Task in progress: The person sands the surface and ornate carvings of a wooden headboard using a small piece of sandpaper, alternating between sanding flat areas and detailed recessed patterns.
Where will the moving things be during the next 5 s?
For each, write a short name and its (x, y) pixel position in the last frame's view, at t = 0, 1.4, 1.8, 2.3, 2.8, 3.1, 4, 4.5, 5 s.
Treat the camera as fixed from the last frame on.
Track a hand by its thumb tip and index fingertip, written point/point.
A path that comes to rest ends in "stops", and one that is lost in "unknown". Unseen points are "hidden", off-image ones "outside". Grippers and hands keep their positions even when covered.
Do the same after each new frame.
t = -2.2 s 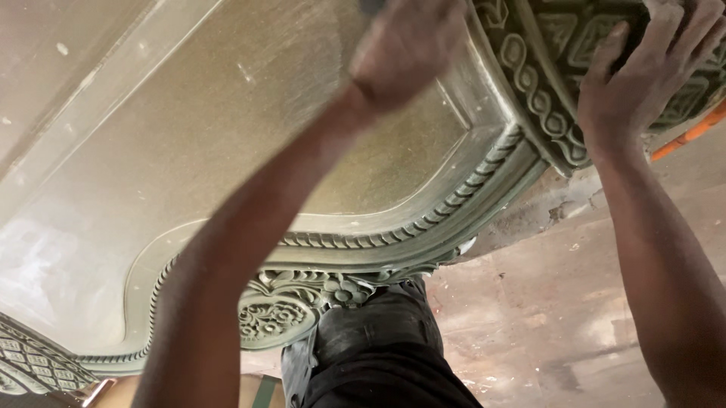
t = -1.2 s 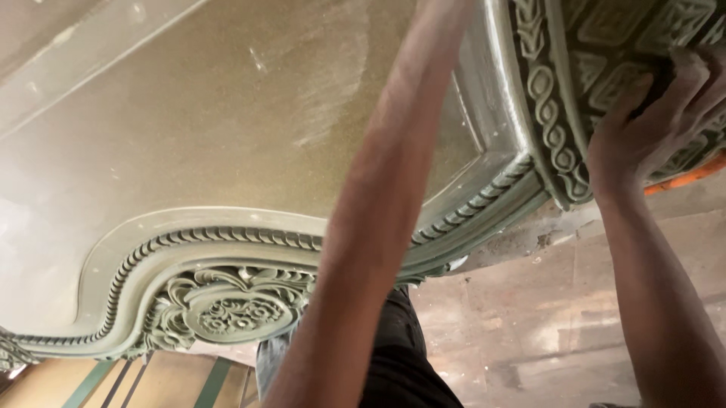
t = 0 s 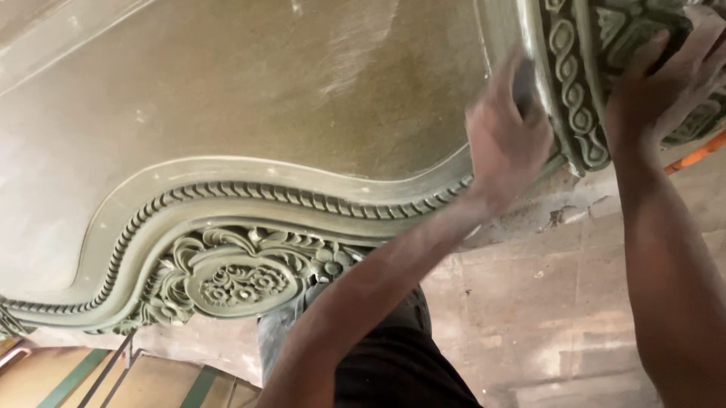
small dark grey sandpaper piece: (523, 84) hidden hidden hidden (452, 43) outside hidden hidden hidden
folded black sandpaper piece: (674, 41) hidden (297, 290) (343, 289) (549, 115) outside hidden hidden hidden
left hand: (529, 102)/(519, 63) (345, 269)/(354, 268) (264, 302)/(266, 289) (291, 294)/(299, 286) (451, 104)/(477, 67) outside outside outside outside
right hand: (666, 50)/(692, 22) (377, 251)/(365, 206) (299, 313)/(300, 269) (326, 297)/(339, 268) (516, 134)/(553, 84) outside outside outside outside

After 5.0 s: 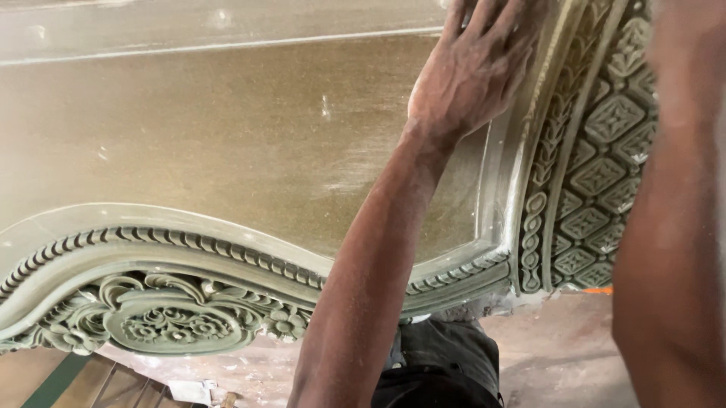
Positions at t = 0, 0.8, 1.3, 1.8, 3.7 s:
left hand: (530, 53)/outside (526, 59)/(533, 18) (525, 57)/(534, 19) (527, 58)/(544, 11) (519, 52)/(538, 17)
right hand: outside (645, 6)/(651, 11) unknown

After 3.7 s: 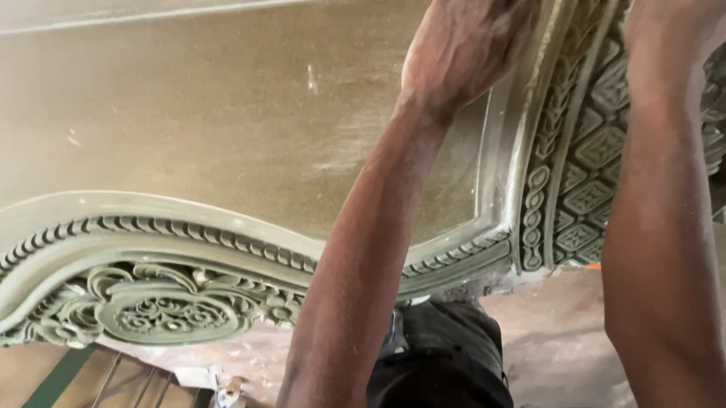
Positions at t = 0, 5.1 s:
right hand: outside (606, 32)/(610, 40)

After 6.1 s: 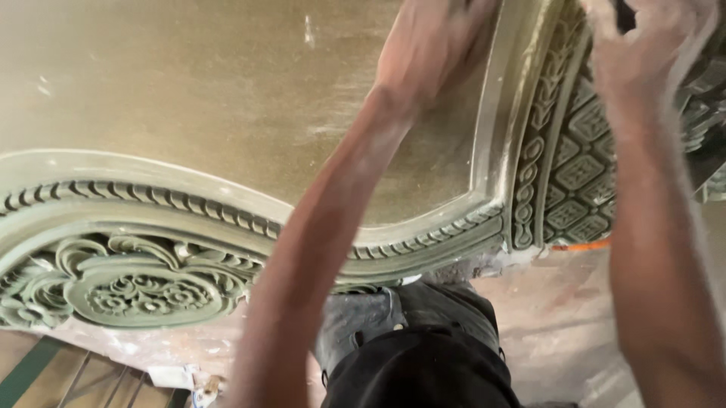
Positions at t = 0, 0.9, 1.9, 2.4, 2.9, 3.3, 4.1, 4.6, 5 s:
folded black sandpaper piece: (624, 15) (652, 9) (640, 19) (633, 25) (632, 34) (601, 52) (604, 55) stops
left hand: (478, 37)/outside (434, 112)/(449, 67) (436, 111)/(450, 64) (435, 114)/(447, 69) (435, 114)/(448, 68) (436, 114)/(449, 70) (435, 113)/(448, 70) (435, 113)/(445, 72) (436, 112)/(449, 66)
right hand: (600, 9)/outside outside (588, 22)/(598, 25) (604, 12)/(628, 11) (612, 32)/(620, 30) (605, 41)/(603, 44) (597, 48)/(594, 50) (598, 55)/(598, 49) (594, 68)/(597, 59)

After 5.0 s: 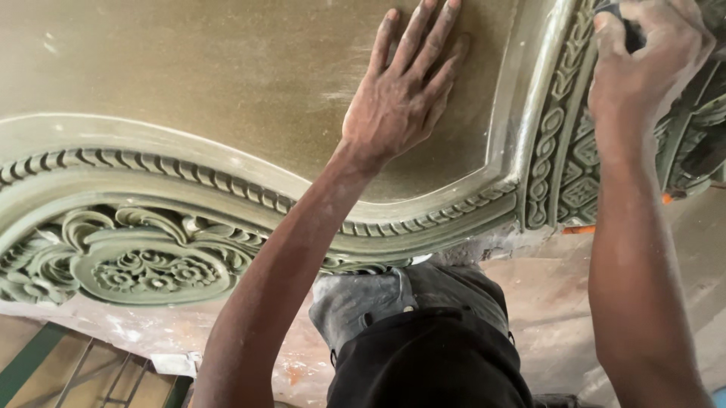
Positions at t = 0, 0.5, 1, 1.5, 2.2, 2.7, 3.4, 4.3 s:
folded black sandpaper piece: (625, 27) (630, 28) (631, 29) (632, 31) (623, 49) (616, 61) (618, 66) (620, 54)
right hand: (610, 41)/(613, 32) (617, 24)/(619, 30) (598, 39)/(602, 55) (611, 42)/(614, 39) (599, 52)/(594, 35) (598, 53)/(601, 48) (589, 73)/(589, 67) (602, 60)/(610, 53)

